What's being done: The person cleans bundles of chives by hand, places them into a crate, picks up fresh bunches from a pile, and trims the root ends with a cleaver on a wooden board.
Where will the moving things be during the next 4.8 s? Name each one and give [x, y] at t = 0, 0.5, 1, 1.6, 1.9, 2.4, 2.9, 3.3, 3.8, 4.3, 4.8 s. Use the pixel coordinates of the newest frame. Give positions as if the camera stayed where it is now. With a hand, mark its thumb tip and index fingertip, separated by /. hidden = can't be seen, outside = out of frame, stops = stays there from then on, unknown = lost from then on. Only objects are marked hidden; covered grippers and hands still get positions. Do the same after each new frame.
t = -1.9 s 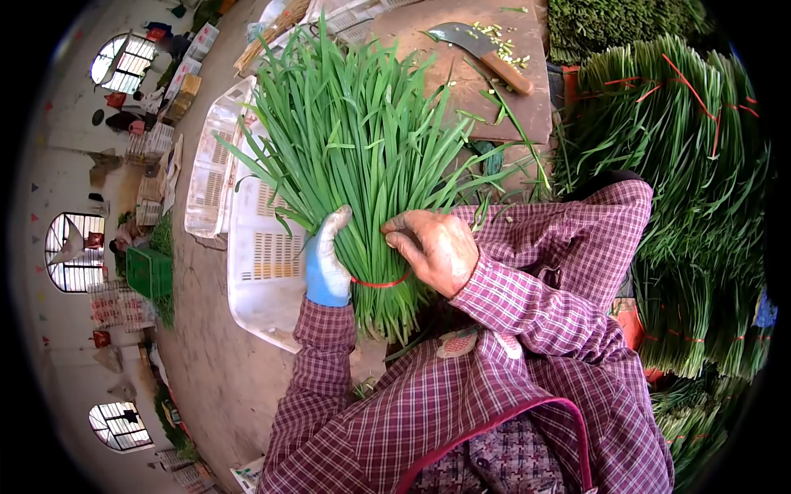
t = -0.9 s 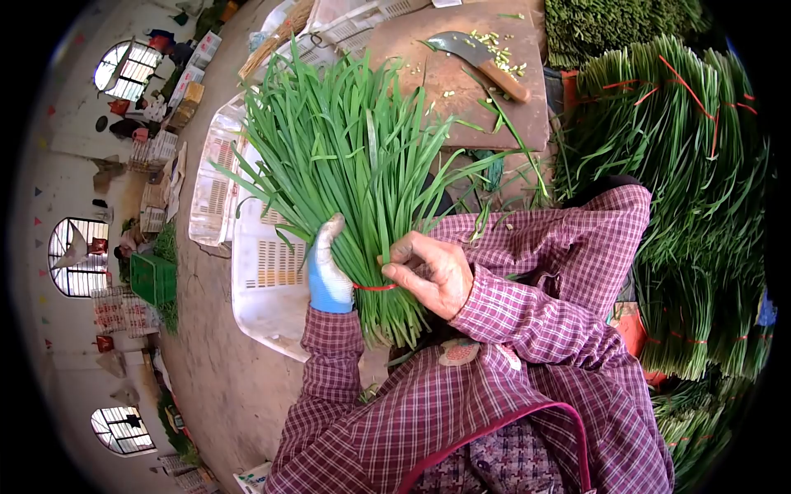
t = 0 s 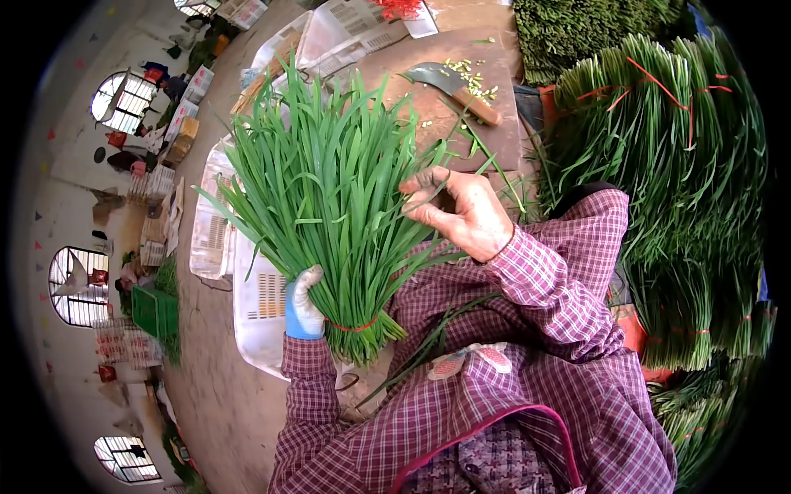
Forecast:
chive bundle with red band: [331, 222] [343, 227] [356, 228] [358, 227] [358, 224] [360, 235] [355, 224] [361, 226] [371, 236] [410, 241] [418, 257]
left hand: [309, 271]/[318, 252] [310, 281]/[319, 263] [320, 295]/[324, 279] [326, 288]/[325, 265] [327, 286]/[333, 273] [333, 279]/[341, 266] [327, 272]/[328, 258] [330, 276]/[332, 265] [341, 281]/[338, 267] [394, 286]/[387, 273] [409, 286]/[404, 275]
right hand: [417, 203]/[416, 192] [466, 143]/[455, 145] [456, 139]/[457, 127] [460, 134]/[459, 137] [515, 97]/[506, 98] [415, 241]/[416, 214] [444, 168]/[437, 149] [398, 185]/[402, 172] [389, 182]/[407, 179] [489, 122]/[494, 111] [427, 189]/[427, 179]

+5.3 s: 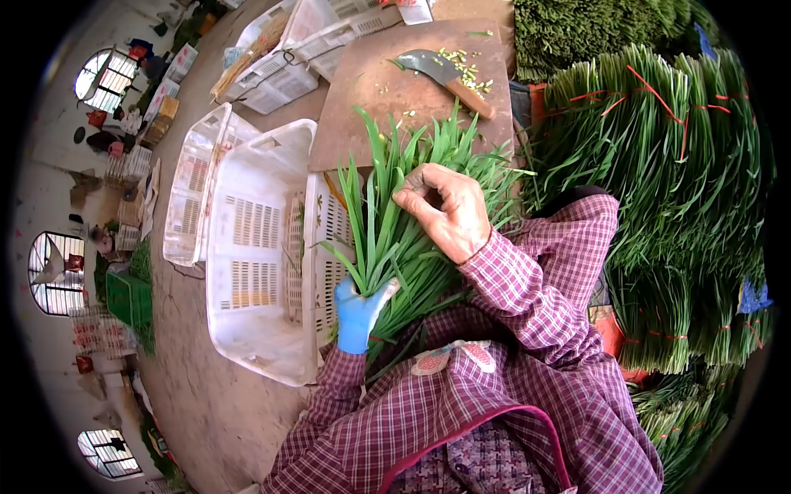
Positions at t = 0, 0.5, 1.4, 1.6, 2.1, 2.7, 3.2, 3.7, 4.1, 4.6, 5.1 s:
chive bundle with red band: [403, 253] [400, 257] [386, 245] [384, 249] [386, 244] [394, 251] [394, 255] [395, 251] [398, 249] [398, 251] [397, 255]
left hand: [393, 281]/[385, 267] [382, 276]/[377, 265] [352, 272]/[354, 261] [351, 273]/[353, 263] [347, 268]/[347, 258] [359, 274]/[354, 263] [364, 273]/[359, 262] [367, 276]/[364, 269] [371, 277]/[372, 274] [376, 276]/[375, 279] [376, 278]/[374, 289]
right hand: [403, 199]/[411, 194] [394, 237]/[396, 214] [424, 218]/[424, 208] [396, 245]/[400, 234] [418, 245]/[420, 236] [413, 193]/[425, 186] [389, 227]/[408, 218] [454, 136]/[437, 143] [385, 176]/[396, 167] [386, 148]/[391, 150] [380, 164]/[394, 157]

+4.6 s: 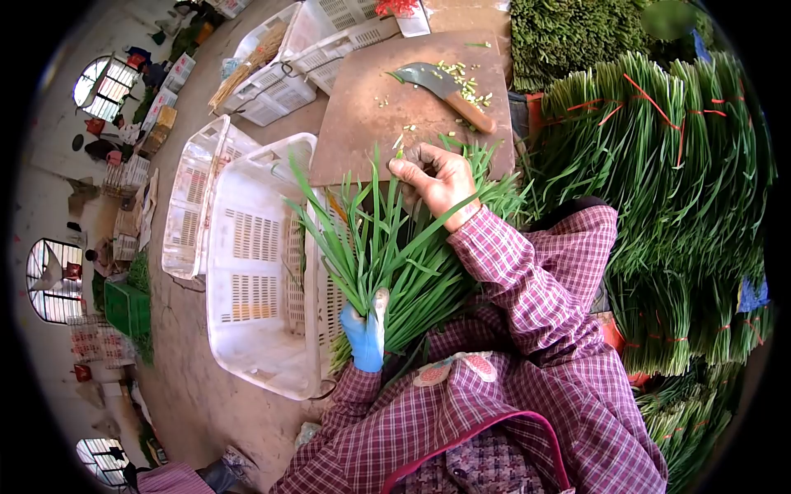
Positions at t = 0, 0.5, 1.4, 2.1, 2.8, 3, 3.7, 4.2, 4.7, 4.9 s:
chive bundle with red band: [402, 266] [401, 270] [409, 271] [408, 266] [404, 244] [401, 239] [379, 250] stops
left hand: [381, 291]/[380, 294] [380, 293]/[378, 303] [385, 299]/[383, 297] [375, 292]/[374, 296] [397, 290]/[378, 261] [379, 282]/[372, 262] [347, 293]/[353, 285] stops
right hand: [390, 165]/[395, 166] [385, 182]/[398, 173] [426, 201]/[437, 170] [478, 113]/[485, 107] [410, 275]/[398, 246] [399, 286]/[380, 257] [441, 231]/[433, 213] [412, 204]/[420, 184] [401, 228]/[407, 205] [397, 233]/[409, 215]

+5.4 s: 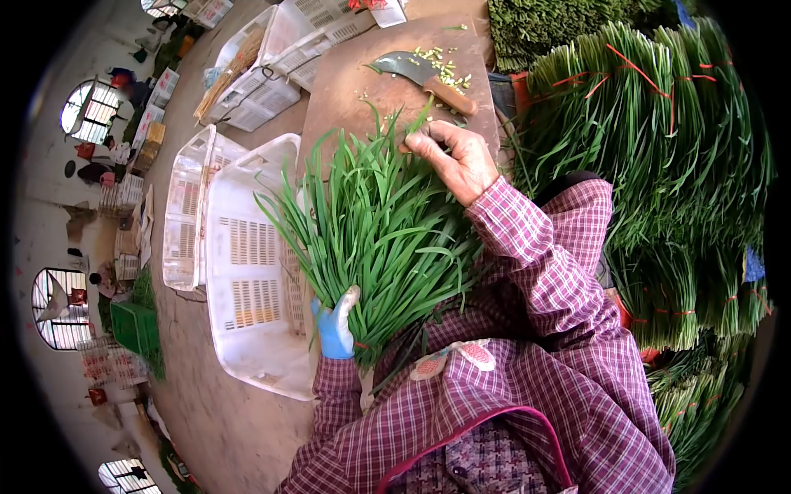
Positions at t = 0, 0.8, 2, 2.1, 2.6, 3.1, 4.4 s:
chive bundle with red band: [373, 249] [367, 246] [324, 216] [325, 212] [351, 226] [326, 213] [328, 208]
left hand: [343, 295]/[346, 285] [352, 291]/[349, 280] [351, 282]/[321, 248] [339, 274]/[315, 242] [302, 280]/[314, 267] [347, 272]/[305, 234] [340, 258]/[296, 233]
right hand: [412, 139]/[410, 140] [390, 183]/[407, 165] [351, 254]/[352, 222] [348, 251]/[350, 219] [390, 225]/[386, 207] [346, 272]/[346, 237] [333, 272]/[342, 227]

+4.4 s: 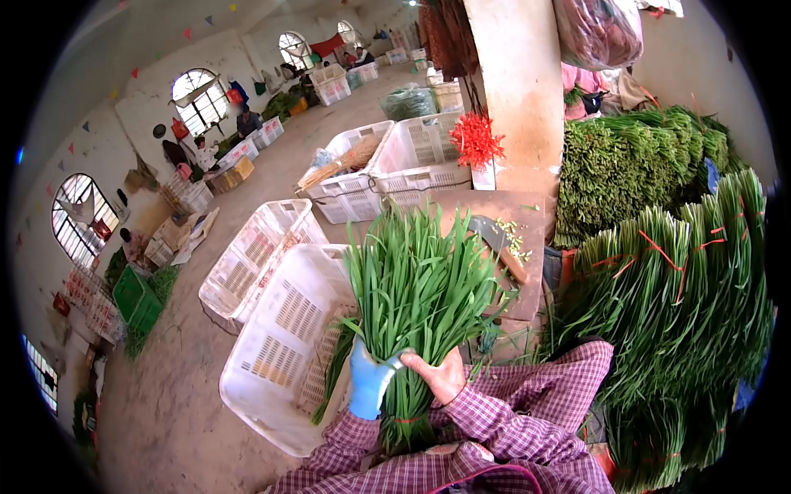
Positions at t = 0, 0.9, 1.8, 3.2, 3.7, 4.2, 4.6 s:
chive bundle with red band: [414, 315] [415, 328] [415, 330] [415, 331] [409, 332] stops
left hand: [407, 352]/[380, 323] [359, 354]/[370, 346] [391, 361]/[391, 349] [375, 363]/[374, 348] [376, 361]/[376, 343] [382, 360]/[392, 351] [376, 361]/[386, 348]
right hand: [403, 357]/[418, 332] [455, 341]/[454, 331] [443, 305]/[445, 289] [535, 279]/[523, 281] [435, 336]/[434, 329] [432, 319]/[435, 304] [432, 329]/[440, 297]

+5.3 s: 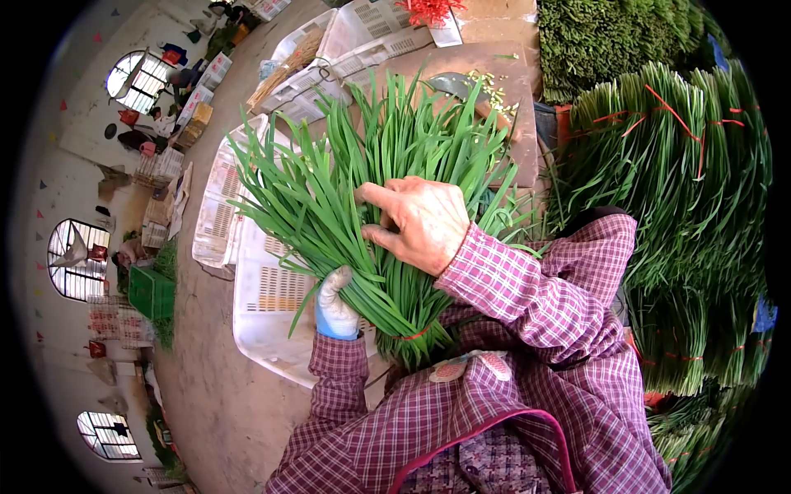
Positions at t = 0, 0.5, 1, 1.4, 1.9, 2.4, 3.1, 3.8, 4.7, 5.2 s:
chive bundle with red band: [377, 228] [374, 228] [393, 232] [396, 229] [378, 221] [365, 223] [357, 234] [359, 235] [363, 231] [333, 220]
left hand: [343, 271]/[348, 243] [345, 273]/[353, 247] [358, 273]/[372, 262] [371, 273]/[385, 262] [335, 265]/[342, 251] [339, 272]/[337, 241] [336, 278]/[338, 253] [345, 285]/[338, 257] [339, 286]/[336, 259] [280, 210]/[296, 192]
right hand: [373, 231]/[370, 198] [379, 216]/[381, 206] [382, 121]/[381, 94] [375, 146]/[365, 138] [510, 45]/[513, 24] [365, 265]/[355, 206] [408, 259]/[399, 223] [393, 252]/[403, 230] [399, 225]/[404, 208] [450, 210]/[446, 144]

